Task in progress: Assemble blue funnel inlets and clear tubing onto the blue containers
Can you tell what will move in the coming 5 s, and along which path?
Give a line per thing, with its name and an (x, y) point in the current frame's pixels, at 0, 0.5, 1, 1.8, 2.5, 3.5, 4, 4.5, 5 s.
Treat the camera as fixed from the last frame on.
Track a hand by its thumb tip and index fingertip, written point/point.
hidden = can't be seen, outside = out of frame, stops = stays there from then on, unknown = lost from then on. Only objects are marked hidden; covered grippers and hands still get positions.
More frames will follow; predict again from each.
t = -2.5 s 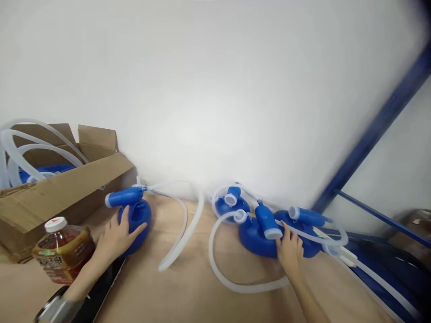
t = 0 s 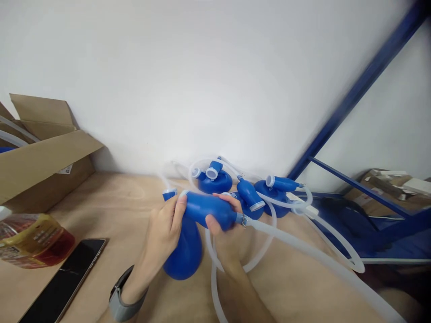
blue funnel inlet: (209, 211) (223, 199) (240, 201) (217, 206) (216, 196) (186, 197) (209, 218) (232, 272) (180, 229)
long clear tube with connector cap: (333, 264) (335, 236) (354, 235) (344, 225) (338, 239) (326, 238) (352, 241) (403, 267) (428, 273)
translucent round lid with strap: (183, 197) (185, 197) (177, 234) (176, 237) stops
white plastic ring: hidden (198, 200) (214, 201) (196, 212) (196, 241) stops
left hand: (185, 195)/(185, 213) (186, 190)/(187, 189) (180, 221)/(184, 220) (201, 208)/(189, 213) (179, 202)/(182, 197) (182, 211)/(176, 193) (203, 232)/(203, 212) (209, 239)/(212, 267) (174, 227)/(173, 216)
right hand: (207, 209)/(220, 196) (229, 195)/(232, 187) (246, 198)/(247, 187) (221, 200)/(221, 192) (219, 201)/(224, 181) (224, 197)/(220, 215) (262, 188)/(249, 190) (283, 198)/(275, 225) (289, 195)/(284, 203)

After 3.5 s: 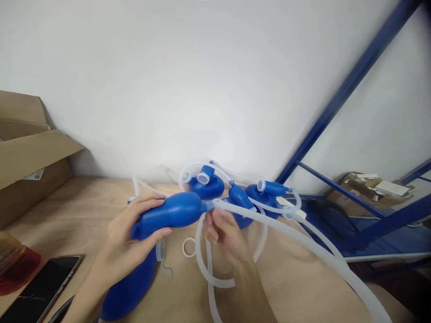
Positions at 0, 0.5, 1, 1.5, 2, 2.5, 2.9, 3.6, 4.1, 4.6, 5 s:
blue container with handle: (131, 278) (131, 278) (131, 278) (131, 278) (131, 278) (118, 273) (122, 270) (123, 272) (121, 279) (114, 263) (113, 266)
blue funnel inlet: (170, 214) (197, 236) (222, 295) (165, 245) stops
long clear tube with connector cap: (317, 249) (346, 255) (400, 284) (425, 290) (69, 276) (7, 305) (7, 305) (7, 305) outside (12, 292) (12, 292)
white plastic ring: hidden hidden hidden hidden hidden hidden hidden hidden (170, 214) (158, 212) (159, 210)
left hand: (168, 224)/(162, 203) (192, 246)/(192, 222) (199, 252)/(202, 283) (161, 240)/(160, 227) (166, 228)/(170, 227) (140, 211)/(136, 217) (146, 212)/(147, 211) (148, 217)/(150, 215) (148, 242)/(154, 224) (140, 236)/(149, 220) (141, 238)/(150, 222)
right hand: (215, 206)/(210, 225) (253, 195)/(240, 197) (274, 206)/(266, 234) (279, 202)/(275, 210) (196, 235)/(191, 239) (146, 218)/(136, 206) (149, 211)/(143, 209) (156, 213)/(149, 211) (185, 183)/(173, 192) (157, 210)/(157, 210) (153, 201)/(162, 213)

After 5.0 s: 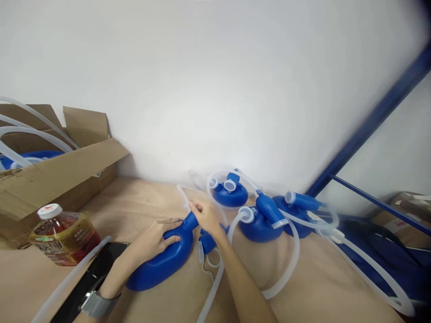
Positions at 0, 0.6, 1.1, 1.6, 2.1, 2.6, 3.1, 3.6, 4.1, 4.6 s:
blue container with handle: (162, 256) (165, 228) (158, 228) stops
blue funnel inlet: (207, 241) (207, 241) (207, 241) (222, 239) (247, 217) (232, 201) (241, 210) (233, 217) (208, 226) (207, 238)
translucent round lid with strap: (201, 252) (201, 252) (196, 248) (188, 261) stops
white plastic ring: (213, 258) (213, 258) (213, 258) (213, 258) (213, 258) hidden hidden hidden (207, 256) (223, 251)
white plastic ring: (194, 212) hidden hidden (209, 222) (231, 200) (242, 208) (249, 212) (241, 212) hidden hidden
left hand: (179, 235)/(184, 222) (176, 215)/(179, 208) (186, 250)/(194, 235) (194, 226)/(195, 219) (224, 242)/(224, 205) (217, 237)/(225, 206) (234, 247)/(235, 214) (222, 239)/(229, 211) (199, 244)/(211, 223) (185, 213)/(181, 203)
right hand: (189, 203)/(197, 214) (206, 233)/(207, 241) (220, 241)/(211, 235) (205, 236)/(198, 231) (249, 205)/(240, 197) (242, 212)/(242, 202) (258, 210)/(236, 200) (243, 208)/(227, 197) (209, 265)/(202, 249) (211, 241)/(210, 223)

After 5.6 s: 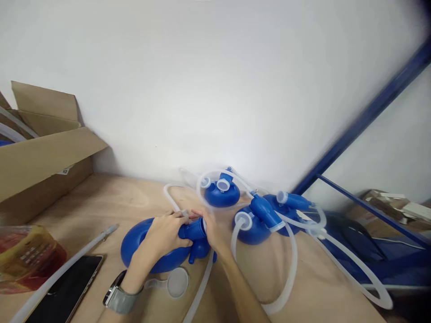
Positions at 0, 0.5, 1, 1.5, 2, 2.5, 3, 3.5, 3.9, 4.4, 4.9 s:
blue container with handle: (158, 245) (156, 244) (156, 244) (155, 244) (154, 247) (142, 232) stops
blue funnel inlet: (199, 249) (199, 249) (199, 249) (199, 249) (199, 249) (204, 245) (217, 245) (244, 244) (261, 260) (268, 265) (260, 219)
translucent round lid with strap: (177, 282) (177, 282) (177, 282) (177, 282) (177, 282) (177, 282) (192, 241) (230, 226) (230, 234) (231, 227) (244, 203)
white plastic ring: (204, 225) (202, 228) (202, 228) (199, 228) (200, 227) (185, 210) stops
left hand: (187, 240)/(190, 223) (187, 241)/(191, 223) (188, 242)/(191, 222) (188, 241)/(190, 224) (190, 239)/(187, 224) (172, 252)/(180, 242) (185, 232)/(190, 219) (219, 215)/(210, 221) (215, 216)/(228, 211) (225, 224)/(229, 213) (217, 233)/(216, 206)
right hand: (202, 205)/(188, 210) (201, 211)/(189, 206) (198, 215)/(188, 211) (196, 215)/(185, 207) (203, 209)/(195, 200) (202, 266)/(198, 239) (226, 243)/(218, 230) (255, 239)/(238, 226) (277, 273)/(247, 238) (268, 292)/(251, 250) (275, 209)/(254, 205)

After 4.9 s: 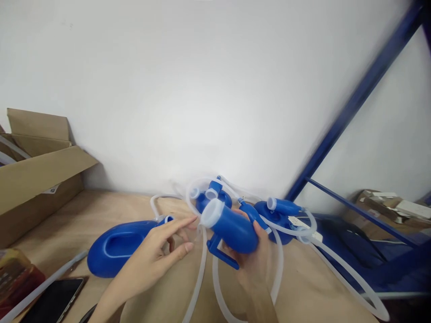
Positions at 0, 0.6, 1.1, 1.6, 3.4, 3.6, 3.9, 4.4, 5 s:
blue funnel inlet: (232, 228) (231, 231) (229, 236) (229, 248) (174, 256) stops
long clear tube with connector cap: (42, 286) (42, 286) (42, 286) (42, 286) hidden (201, 289) (12, 309) (2, 310) (6, 308)
left hand: (192, 244)/(196, 217) (203, 245)/(200, 222) (202, 235)/(197, 216) (200, 236)/(194, 214) unknown
right hand: (250, 216)/(232, 214) (253, 219)/(236, 215) (254, 232)/(238, 221) (250, 261)/(241, 235) unknown

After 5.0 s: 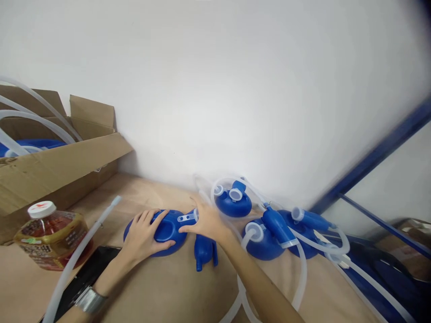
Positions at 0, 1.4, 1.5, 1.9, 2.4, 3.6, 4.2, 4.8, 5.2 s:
blue container with handle: (156, 232) (156, 235) (155, 237) (154, 236) (154, 238) (154, 244) stops
long clear tube with connector cap: (73, 260) (101, 249) (103, 246) (92, 249) (91, 252) (103, 243) (104, 241) stops
left hand: (171, 237)/(167, 211) (179, 216)/(172, 219) (179, 215)/(172, 219) (182, 217)/(173, 220) (183, 218)/(170, 222) (183, 220)/(167, 227) (182, 220)/(169, 226) (181, 219)/(172, 219) (180, 216)/(184, 220)
right hand: (180, 227)/(187, 196) (192, 227)/(198, 213) (193, 227)/(198, 214) (193, 226)/(199, 216) (198, 205)/(195, 206) (201, 212)/(189, 212) (203, 210)/(192, 211) (202, 209)/(193, 205) (188, 214)/(209, 210)

